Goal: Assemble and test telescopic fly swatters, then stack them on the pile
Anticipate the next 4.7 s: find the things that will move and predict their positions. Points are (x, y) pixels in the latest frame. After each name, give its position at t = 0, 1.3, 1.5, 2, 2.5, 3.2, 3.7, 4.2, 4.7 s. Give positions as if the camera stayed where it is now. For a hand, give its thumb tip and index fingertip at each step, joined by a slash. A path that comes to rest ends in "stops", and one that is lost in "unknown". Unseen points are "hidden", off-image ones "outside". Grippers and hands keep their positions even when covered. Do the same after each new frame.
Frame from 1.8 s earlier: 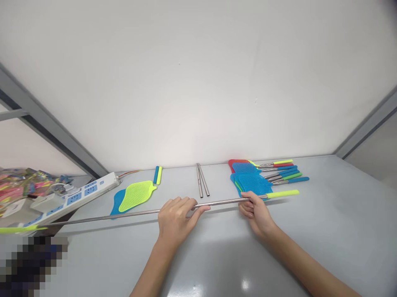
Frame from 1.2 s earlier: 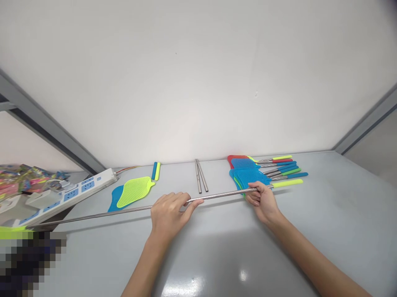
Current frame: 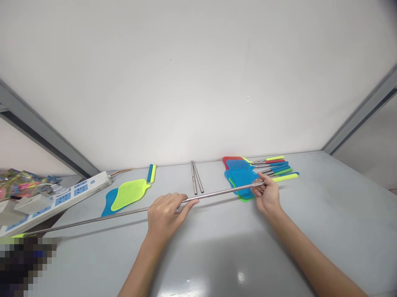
neon yellow telescopic fly swatter: (144, 210) (207, 201) (222, 196) (229, 199) (247, 202) (267, 192) (271, 198) (277, 204) (272, 203)
left hand: (192, 201)/(185, 203) (203, 206)/(204, 202) (198, 204)/(199, 197) (202, 206)/(202, 201) (205, 209)/(208, 203) (191, 198)/(188, 202) (197, 201)/(188, 209) (207, 207)/(200, 214) (211, 211)/(204, 217)
right hand: (259, 174)/(268, 187) (231, 192)/(238, 206) (246, 185)/(252, 198) (241, 187)/(247, 201) (226, 196)/(221, 202) (241, 183)/(238, 192) (234, 188)/(232, 199) (224, 196)/(222, 213) (225, 202)/(234, 224)

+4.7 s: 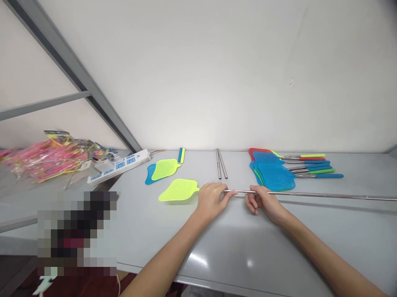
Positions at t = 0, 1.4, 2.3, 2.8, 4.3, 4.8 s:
neon yellow telescopic fly swatter: (304, 195) (302, 199) (300, 199) (293, 196) (301, 193) (301, 197)
left hand: (235, 192)/(227, 196) (237, 196)/(229, 202) (237, 194)/(225, 202) (235, 191)/(224, 197) (236, 194)/(222, 204) (235, 198)/(225, 208)
right hand: (249, 186)/(258, 207) (244, 189)/(249, 210) (242, 187)/(250, 205) (246, 184)/(250, 203) (247, 188)/(252, 206) (243, 191)/(248, 209)

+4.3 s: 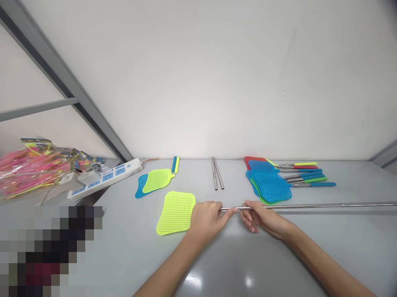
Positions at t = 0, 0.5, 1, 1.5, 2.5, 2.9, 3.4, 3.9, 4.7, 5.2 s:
neon yellow telescopic fly swatter: (301, 206) (301, 211) (304, 212) (302, 207) (305, 215) (303, 213) (303, 211) (297, 209) (301, 207) (307, 207)
left hand: (234, 208)/(220, 218) (233, 212)/(223, 223) (235, 214)/(233, 213) (234, 211)/(234, 217) (211, 187)/(212, 185) (197, 181)/(190, 174) (202, 184)/(191, 178) (205, 187)/(194, 180) (210, 189)/(199, 182) (212, 191)/(202, 183)
right hand: (245, 200)/(251, 221) (242, 204)/(247, 224) (241, 205)/(247, 228) (241, 202)/(244, 223) (244, 196)/(247, 213) stops

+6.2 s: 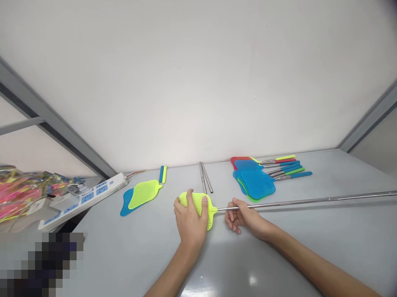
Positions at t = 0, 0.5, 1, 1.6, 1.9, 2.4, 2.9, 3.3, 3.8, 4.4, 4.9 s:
neon yellow telescopic fly swatter: (292, 202) (292, 203) (289, 203) (291, 202) (292, 204) (292, 203) (294, 196) (293, 193) (293, 194) (294, 191) (295, 195)
left hand: (203, 199)/(192, 190) (208, 200)/(197, 189) (207, 200)/(199, 188) (196, 192)/(188, 183) (197, 190)/(204, 191) (201, 195)/(207, 193) (204, 196)/(212, 195) (204, 195)/(217, 199) (203, 195)/(218, 196) (208, 198)/(216, 208) (206, 197)/(213, 200)
right hand: (232, 198)/(233, 217) (231, 199)/(231, 219) (231, 198)/(230, 216) (233, 195)/(233, 212) (237, 192)/(235, 207) (235, 191)/(233, 208) (236, 189)/(233, 205) stops

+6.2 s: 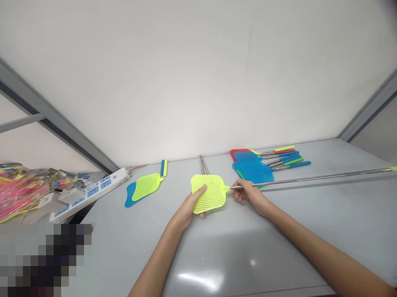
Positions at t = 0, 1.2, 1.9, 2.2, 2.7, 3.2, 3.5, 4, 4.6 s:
neon yellow telescopic fly swatter: (292, 181) (289, 180) (287, 179) (287, 179) (288, 180) (287, 179) (286, 187) (278, 183) (278, 187)
left hand: (207, 188)/(214, 194) (207, 187)/(217, 190) (204, 187)/(215, 186) (204, 186)/(214, 185) (206, 189)/(214, 186) (206, 193)/(211, 181) (195, 189)/(209, 178) (191, 182)/(189, 168) (217, 200)/(220, 189)
right hand: (236, 180)/(233, 192) (237, 179)/(233, 191) (237, 179)/(234, 190) (238, 179)/(234, 190) (237, 179)/(232, 191) (237, 179)/(232, 192) (235, 182)/(231, 200) (231, 186)/(225, 204) (227, 190)/(227, 212)

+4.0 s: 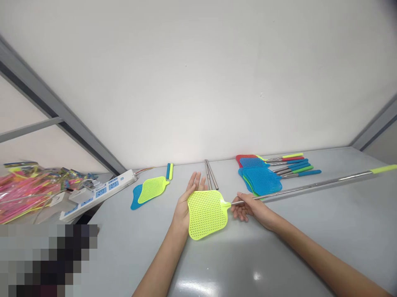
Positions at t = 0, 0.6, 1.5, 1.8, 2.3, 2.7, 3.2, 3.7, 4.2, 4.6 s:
neon yellow telescopic fly swatter: (288, 191) (289, 196) (283, 180) (282, 180) (281, 181) (272, 187) (269, 189) (264, 192) (264, 189) (265, 185)
left hand: (198, 187)/(196, 173) (224, 206)/(227, 195) (223, 205)/(221, 214) (225, 206)/(222, 216) (225, 207)/(227, 215) (226, 210)/(224, 219) (227, 212)/(223, 223) (231, 215)/(227, 226) (223, 208)/(223, 217) (224, 203)/(221, 213)
right hand: (238, 192)/(232, 211) (234, 197)/(233, 219) (254, 177)/(253, 190) (258, 175)/(256, 186) (275, 169)/(276, 176) (279, 169)/(288, 182) (279, 169)/(286, 186) (272, 173)/(278, 190) (266, 176)/(272, 191) (268, 173)/(271, 183)

